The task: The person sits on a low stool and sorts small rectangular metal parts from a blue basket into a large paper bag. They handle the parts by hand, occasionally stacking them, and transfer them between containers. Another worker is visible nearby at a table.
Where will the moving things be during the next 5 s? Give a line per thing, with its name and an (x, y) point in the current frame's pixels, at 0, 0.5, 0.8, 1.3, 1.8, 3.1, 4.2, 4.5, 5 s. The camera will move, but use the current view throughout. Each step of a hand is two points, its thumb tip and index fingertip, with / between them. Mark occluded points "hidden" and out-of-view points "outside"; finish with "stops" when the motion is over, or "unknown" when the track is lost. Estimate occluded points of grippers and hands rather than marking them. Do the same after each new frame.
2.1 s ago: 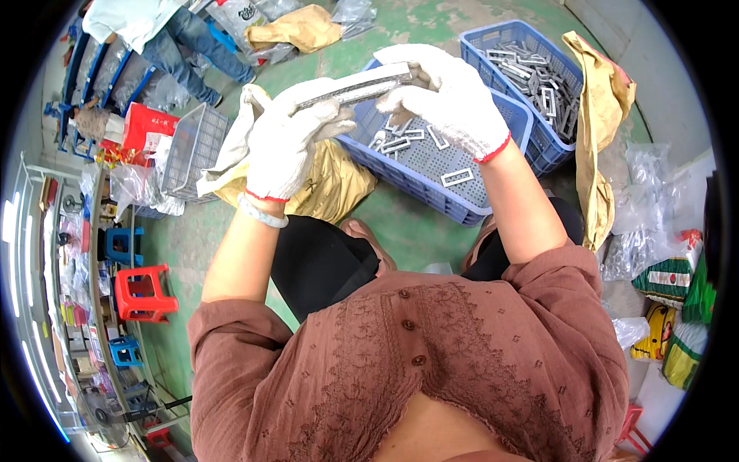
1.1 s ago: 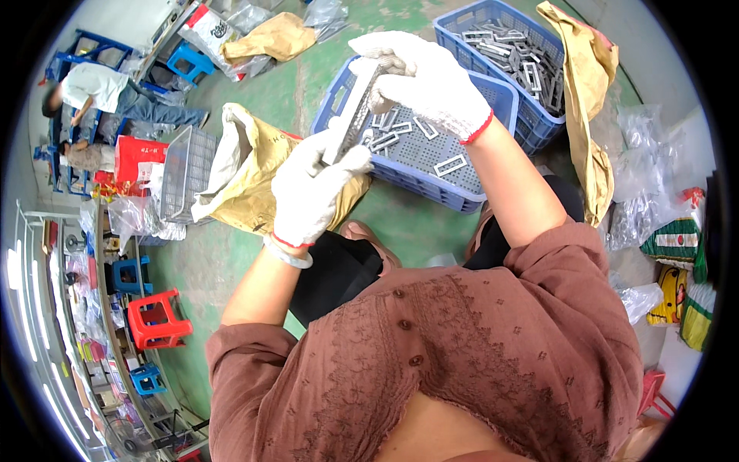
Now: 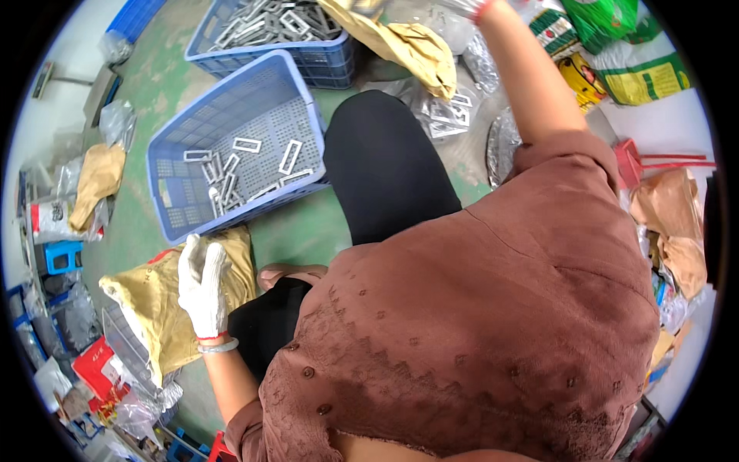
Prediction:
long rectangular silver metal frame: (297, 120) (473, 104) (451, 103) (451, 106) (453, 105) hidden hidden hidden hidden
left hand: (211, 251)/(193, 237) (239, 240)/(224, 226) (242, 243)/(226, 230) (242, 253)/(223, 243) (247, 256)/(229, 247) (272, 261)/(257, 253) (254, 269)/(238, 262) (260, 264)/(244, 258) (269, 254)/(253, 247)
right hand: outside (488, 101)/(488, 98) (456, 101)/(452, 98) (463, 96)/(477, 100) (458, 110)/(461, 129) (462, 109)/(461, 124) (473, 101)/(476, 111) (477, 112)/(482, 126) (444, 111)/(460, 96)

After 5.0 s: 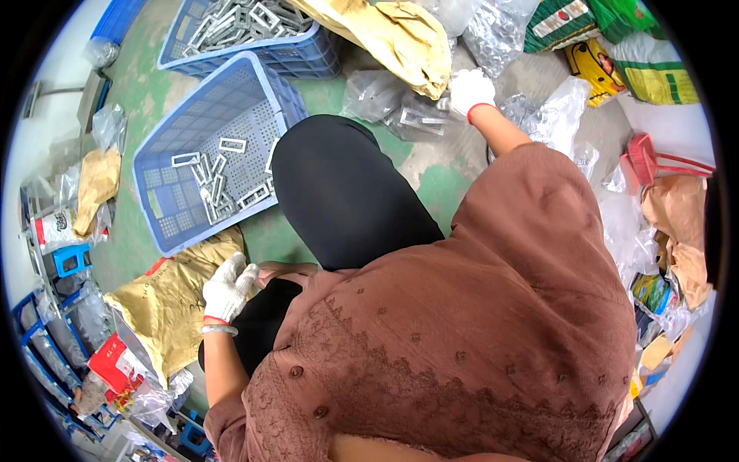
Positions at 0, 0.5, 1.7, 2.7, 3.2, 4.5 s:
clear plastic bag of metal parts: (430, 117) (436, 112) (444, 111) (426, 126) hidden hidden
left hand: (253, 268)/(239, 258) (256, 274)/(243, 266) (249, 255)/(237, 244) (253, 271)/(239, 259) (224, 249)/(212, 237) (196, 273)/(183, 259)
right hand: (438, 104)/(457, 86) (440, 138)/(455, 124) (417, 145)/(424, 142) (416, 131)/(431, 122) (305, 62)/(307, 34) (299, 171)/(303, 156)

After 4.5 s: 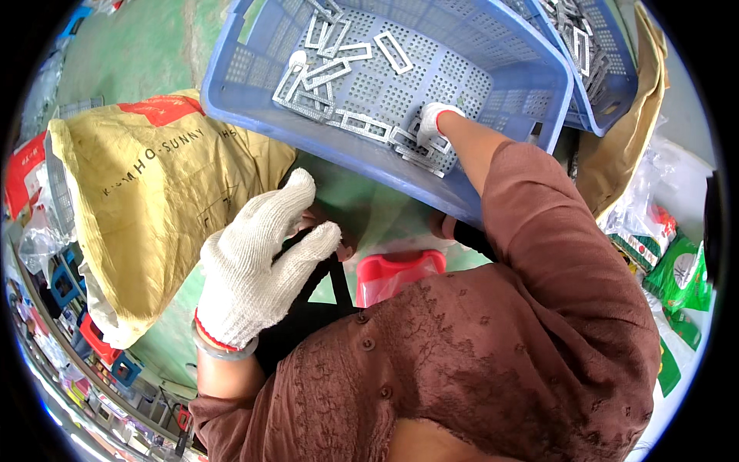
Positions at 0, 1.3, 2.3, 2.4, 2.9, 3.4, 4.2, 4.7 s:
left hand: (326, 235)/(303, 183) (339, 235)/(317, 182) (343, 234)/(321, 190) (344, 233)/(322, 189) (344, 234)/(324, 188) (341, 234)/(318, 189) (341, 240)/(318, 193) (340, 242)/(317, 187)
right hand: (423, 144)/(430, 129) (412, 160)/(409, 130) (415, 159)/(395, 127) (416, 163)/(397, 129) (425, 163)/(399, 143) (423, 159)/(401, 141) stops

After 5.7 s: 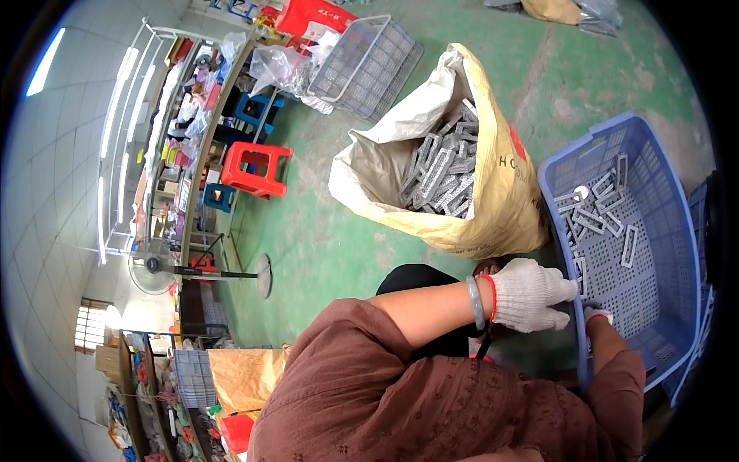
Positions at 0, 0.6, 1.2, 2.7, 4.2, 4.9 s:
bunch of rectangular silver metal frames: hidden (597, 329) (676, 318) (648, 391) (635, 398) (630, 394)
left hand: (557, 325)/(564, 292) (560, 326)/(565, 298) (606, 321)/(611, 245) (661, 364)/(678, 329) (589, 377)/(635, 346) (581, 387)/(623, 361)
right hand: (584, 314)/(591, 312) (600, 326)/(602, 316) (682, 333)/(695, 307) (626, 417)/(671, 374) (612, 433)/(658, 400) (615, 413)/(655, 383)

